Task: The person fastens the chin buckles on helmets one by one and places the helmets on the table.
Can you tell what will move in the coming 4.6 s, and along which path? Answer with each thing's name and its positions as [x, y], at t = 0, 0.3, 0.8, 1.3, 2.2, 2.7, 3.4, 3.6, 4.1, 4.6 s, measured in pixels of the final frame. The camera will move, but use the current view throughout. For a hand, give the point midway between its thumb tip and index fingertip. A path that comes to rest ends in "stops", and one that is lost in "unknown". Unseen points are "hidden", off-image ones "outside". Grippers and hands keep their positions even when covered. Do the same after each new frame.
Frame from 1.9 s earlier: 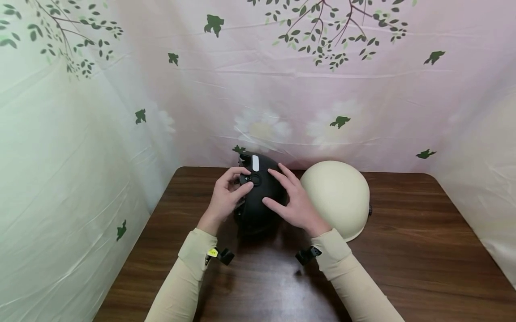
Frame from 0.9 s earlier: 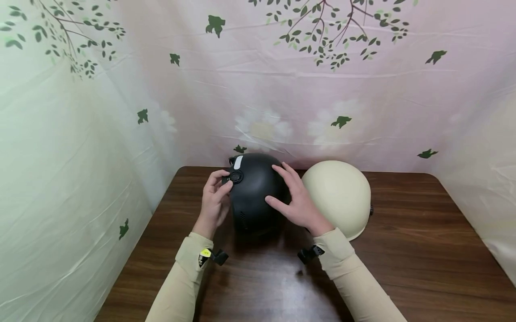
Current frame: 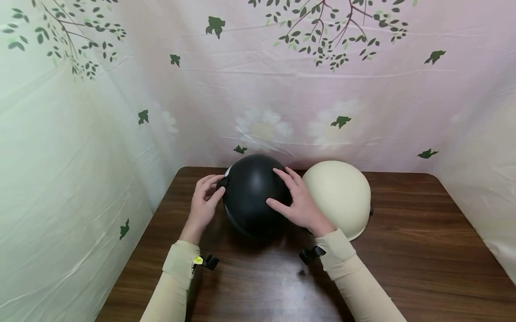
black helmet: [257, 196] [257, 208] [257, 208] [259, 206] [260, 203] [259, 199] stops
left hand: [226, 183] [237, 191] [251, 201] [257, 200] [256, 196] [255, 191] [256, 189] [255, 189] [276, 200] [306, 204]
right hand: [275, 186] [272, 194] [271, 196] unknown

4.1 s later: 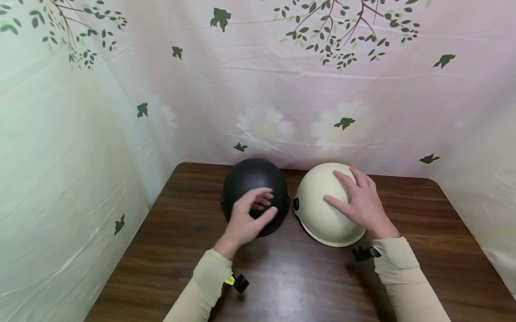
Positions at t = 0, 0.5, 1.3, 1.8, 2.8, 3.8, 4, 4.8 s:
cream helmet: [331, 204] [333, 204] [334, 204] [335, 206] [337, 208] [338, 202] [339, 201] [341, 197]
left hand: [277, 201] [308, 206] [315, 203] [317, 206] [316, 208] [319, 202] [319, 199] [325, 185]
right hand: [337, 186] [337, 186] [338, 187] [339, 188] [343, 190] [355, 184] [358, 182] [367, 178]

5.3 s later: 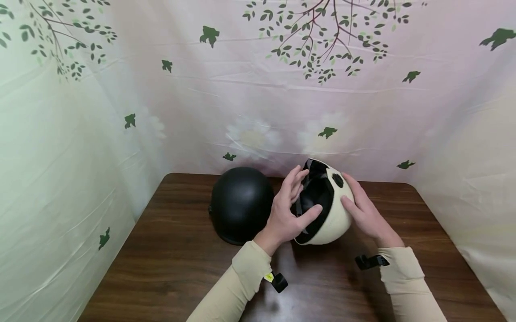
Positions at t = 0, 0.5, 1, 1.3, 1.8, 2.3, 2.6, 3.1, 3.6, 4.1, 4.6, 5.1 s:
cream helmet: [324, 202] [325, 209] [334, 204] [337, 204] [332, 204] stops
left hand: [314, 187] [298, 189] [286, 195] [279, 197] [287, 204] [291, 207] [291, 207] [294, 207] [292, 202] [294, 194] [296, 189] [301, 182]
right hand: [348, 186] [359, 182] [371, 187] [372, 192] [366, 195] [364, 194] [365, 192] [369, 191] [369, 186] [369, 186] [366, 189] [344, 189]

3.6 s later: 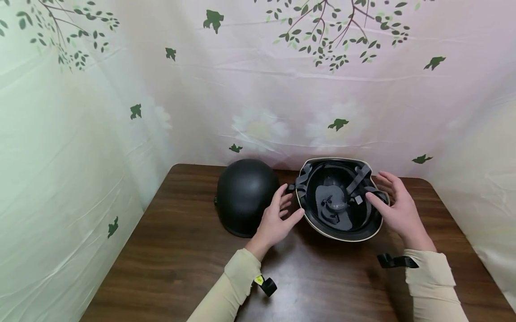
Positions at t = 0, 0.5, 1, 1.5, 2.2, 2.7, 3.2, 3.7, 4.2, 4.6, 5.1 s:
left hand: [299, 197] [301, 189] [303, 184] [308, 177] [314, 177] [315, 177] [320, 177] [320, 181] [319, 181] [319, 184] [318, 187]
right hand: [381, 182] [381, 182] [378, 185] [354, 184] [334, 188] [334, 189] [333, 195] [337, 194] [341, 188] [341, 181] [337, 181]

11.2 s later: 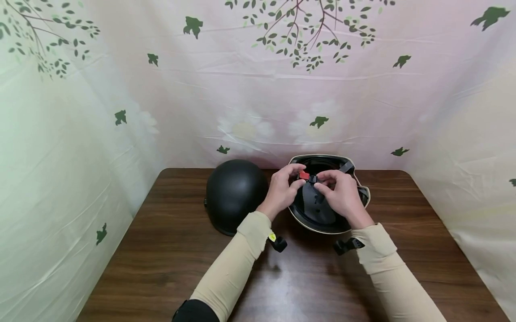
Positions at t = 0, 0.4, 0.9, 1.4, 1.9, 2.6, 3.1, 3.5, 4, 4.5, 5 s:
left hand: [311, 175] [312, 175] [312, 176] [312, 177] [311, 181] [303, 195] [297, 199] [293, 199] [296, 198] [298, 201] [300, 202]
right hand: [322, 181] [321, 180] [320, 182] [322, 182] [322, 183] [340, 182] [356, 179] [355, 179] [355, 175] [355, 172] [356, 169]

